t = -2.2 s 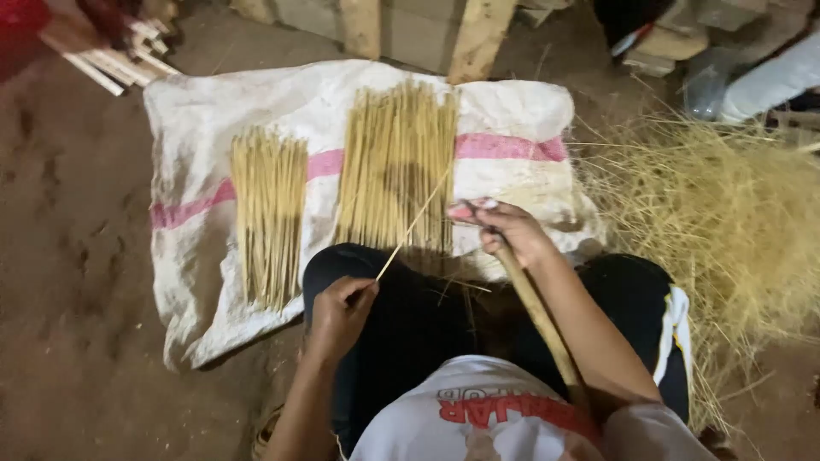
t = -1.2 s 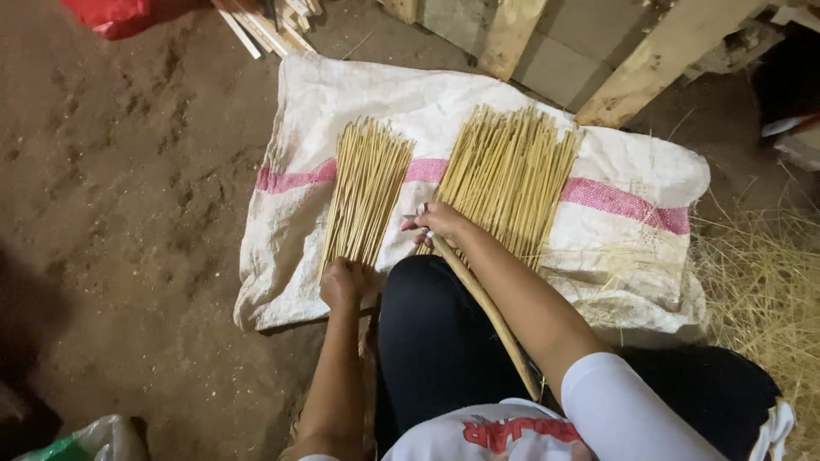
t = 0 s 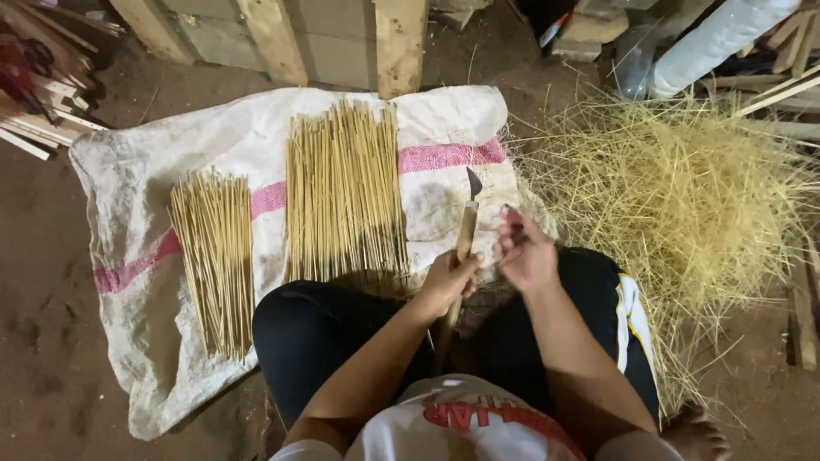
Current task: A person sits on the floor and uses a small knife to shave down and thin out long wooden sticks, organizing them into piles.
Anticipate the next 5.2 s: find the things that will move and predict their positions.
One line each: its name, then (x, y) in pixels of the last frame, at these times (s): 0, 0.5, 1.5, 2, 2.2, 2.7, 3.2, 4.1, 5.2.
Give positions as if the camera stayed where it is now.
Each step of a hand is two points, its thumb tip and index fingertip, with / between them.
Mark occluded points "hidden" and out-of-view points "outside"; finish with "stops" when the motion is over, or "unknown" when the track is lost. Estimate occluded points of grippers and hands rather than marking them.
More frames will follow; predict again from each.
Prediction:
long-handled knife: (459, 266) (559, 288) (547, 328) (559, 314) (546, 314) (570, 293) (544, 320) (514, 351) (544, 307)
thin wooden stick: hidden hidden (484, 242) (466, 253) (455, 249) (453, 256) (451, 262) (441, 260) (448, 264)
left hand: (484, 254)/(479, 265) (425, 208)/(411, 202) (434, 290)/(437, 282) (421, 295)/(425, 288) (420, 295)/(421, 290) (414, 303)/(415, 297) (412, 309)/(416, 308) (413, 302)/(412, 298) (413, 318)/(410, 312)
right hand: (532, 212)/(508, 211) (557, 173)/(547, 206) (503, 230)/(509, 239) (513, 212)/(514, 217) (505, 221)/(498, 225) (524, 181)/(524, 180) (485, 229)/(482, 231) (451, 267)/(449, 267) (501, 204)/(508, 209)

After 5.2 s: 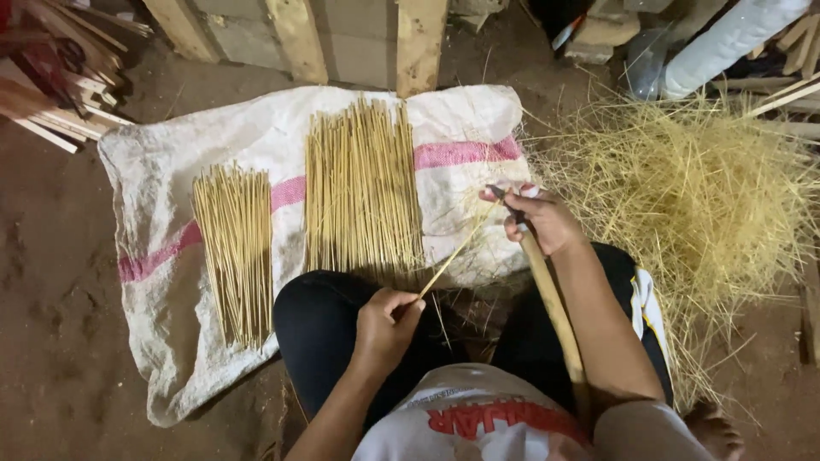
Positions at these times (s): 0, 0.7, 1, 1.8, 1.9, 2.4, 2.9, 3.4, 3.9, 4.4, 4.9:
long-handled knife: (548, 293) (579, 291) (545, 316) (573, 301) (523, 343) (541, 331) (558, 313) (552, 315) (565, 321) (528, 331) (510, 359)
thin wooden stick: (454, 254) (453, 265) (450, 264) (460, 247) (453, 258) (457, 257) (456, 256) (454, 261) (454, 263) (416, 304) (391, 337)
right hand: (505, 194)/(512, 199) (558, 185)/(550, 178) (497, 220)/(504, 220) (536, 194)/(528, 186) (457, 257)/(453, 258) (480, 229)/(466, 227) (522, 210)/(524, 218) (503, 215)/(509, 218) (511, 220)/(516, 223) (477, 255)/(477, 252) (451, 289)/(446, 282)

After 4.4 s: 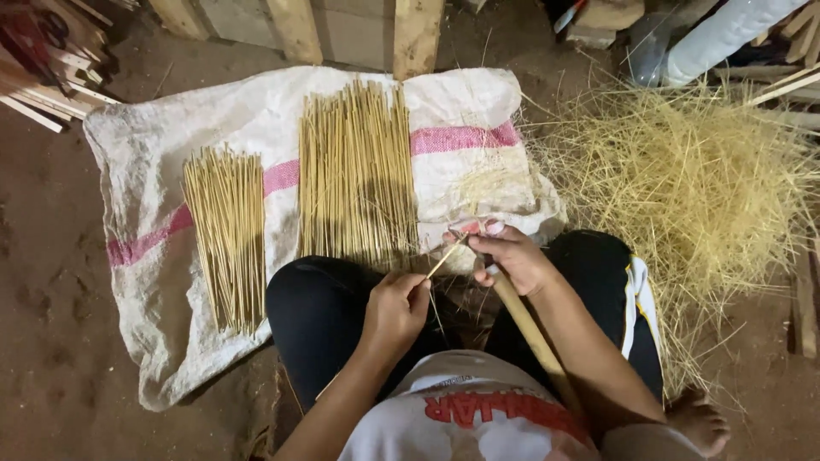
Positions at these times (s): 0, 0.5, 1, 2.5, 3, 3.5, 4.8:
long-handled knife: (524, 320) (506, 347) (546, 309) (564, 290) (554, 312) (531, 327) (514, 345)
thin wooden stick: (413, 292) (387, 326) (375, 252) (461, 252) (457, 259) stops
left hand: (426, 284)/(426, 279) (432, 288)/(428, 284) (378, 244)/(388, 227) (424, 294)/(425, 292) (423, 298)/(429, 294) stops
right hand: (474, 244)/(473, 240) (447, 277)/(442, 270) (507, 227)/(507, 230) (535, 192)/(537, 195) (505, 214)/(493, 208) (480, 238)/(476, 238) (451, 267)/(446, 273)

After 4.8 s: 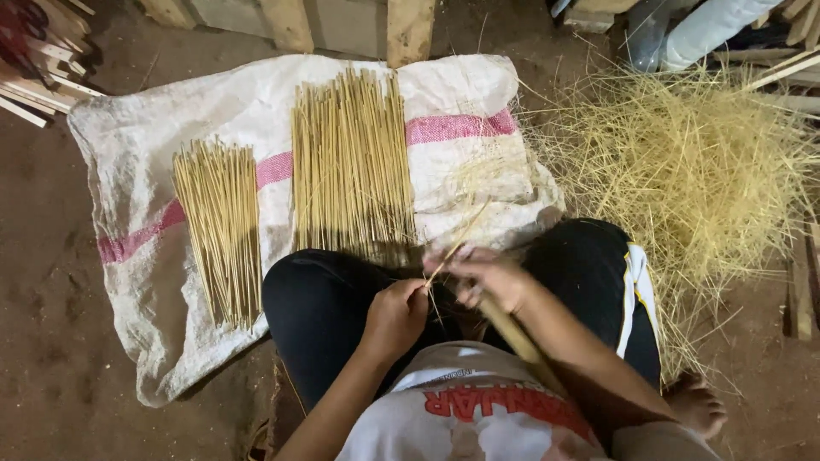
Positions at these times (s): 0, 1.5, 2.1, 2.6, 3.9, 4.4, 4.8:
long-handled knife: (510, 333) (514, 331) (501, 337) (509, 333) (538, 312) (563, 298) (536, 317)
thin wooden stick: (452, 250) (415, 281) (421, 271) (402, 296) (393, 297) (379, 268) (440, 290)
left hand: (422, 289)/(427, 283) (415, 284)/(415, 286) (415, 274)/(413, 291) (419, 283)/(418, 283) (421, 281)/(416, 284) (397, 266)/(399, 262) (454, 278)/(467, 270)
right hand: (445, 257)/(440, 264) (444, 241)/(441, 245) (429, 260)/(431, 259) (448, 258)/(457, 263) (480, 216)/(484, 219) (534, 210)/(535, 207) (493, 224)/(490, 225)

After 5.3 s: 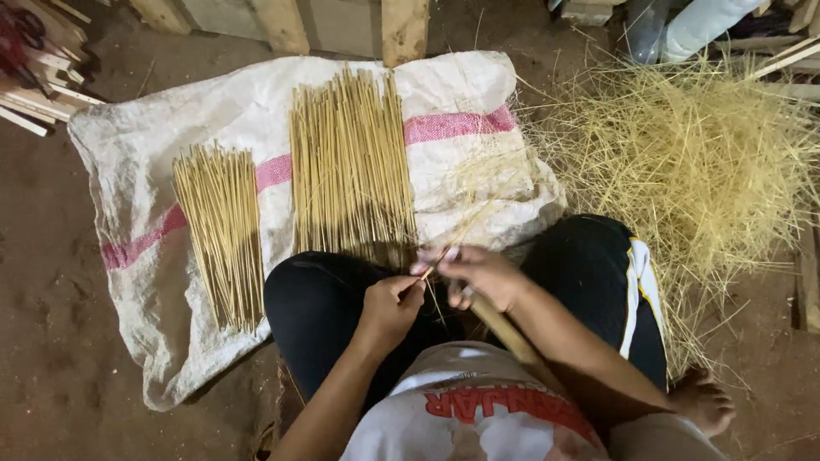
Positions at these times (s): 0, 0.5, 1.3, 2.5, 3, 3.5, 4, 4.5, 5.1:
long-handled knife: (507, 334) (503, 332) (538, 287) (395, 270) (525, 307) (531, 318) (554, 311) (571, 317) (561, 313)
thin wooden stick: (446, 251) (436, 253) (416, 243) (225, 253) hidden hidden hidden hidden hidden
thin wooden stick: hidden hidden hidden hidden hidden hidden (490, 215) (499, 230) (465, 241)
left hand: (418, 283)/(423, 284) (417, 272)/(422, 267) (377, 297)/(380, 291) (256, 284)/(253, 290) (358, 216)/(359, 216) (377, 207)/(375, 210) (426, 250)/(428, 241) (454, 275)/(459, 268) (425, 285)/(426, 275)
right hand: (444, 264)/(433, 259) (437, 256)/(422, 255) (492, 191)/(478, 187) (296, 213)/(287, 219) (471, 230)/(465, 227) (470, 227)/(475, 231) (514, 213)/(522, 214) (532, 215)/(543, 221) (496, 217)/(498, 213)

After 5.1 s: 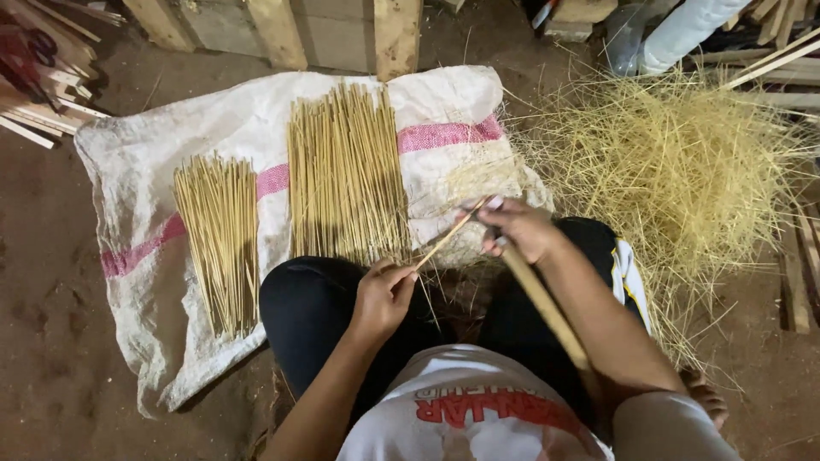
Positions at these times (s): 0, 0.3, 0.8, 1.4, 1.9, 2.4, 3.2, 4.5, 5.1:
long-handled knife: (543, 302) (581, 280) (567, 274) (567, 272) (561, 283) (521, 312) (548, 288) (500, 326) (490, 331)
thin wooden stick: (451, 234) (457, 224) (454, 237) (457, 241) (460, 242) (439, 250) (463, 229) (436, 243) (431, 250)
left hand: (414, 276)/(414, 268) (408, 282)/(413, 274) (408, 287)/(414, 282) (408, 297)/(418, 289) (412, 298)/(421, 290) (413, 283)/(414, 278) (410, 286)/(407, 280) (410, 275)/(408, 274) (413, 268)/(412, 271)
right hand: (481, 211)/(483, 208) (551, 165)/(535, 165) (528, 171)/(518, 171) (532, 166)/(516, 167) (516, 189)/(518, 193) (459, 238)/(462, 236) (512, 189)/(498, 184) (445, 255)/(445, 254) (433, 263)/(437, 263)

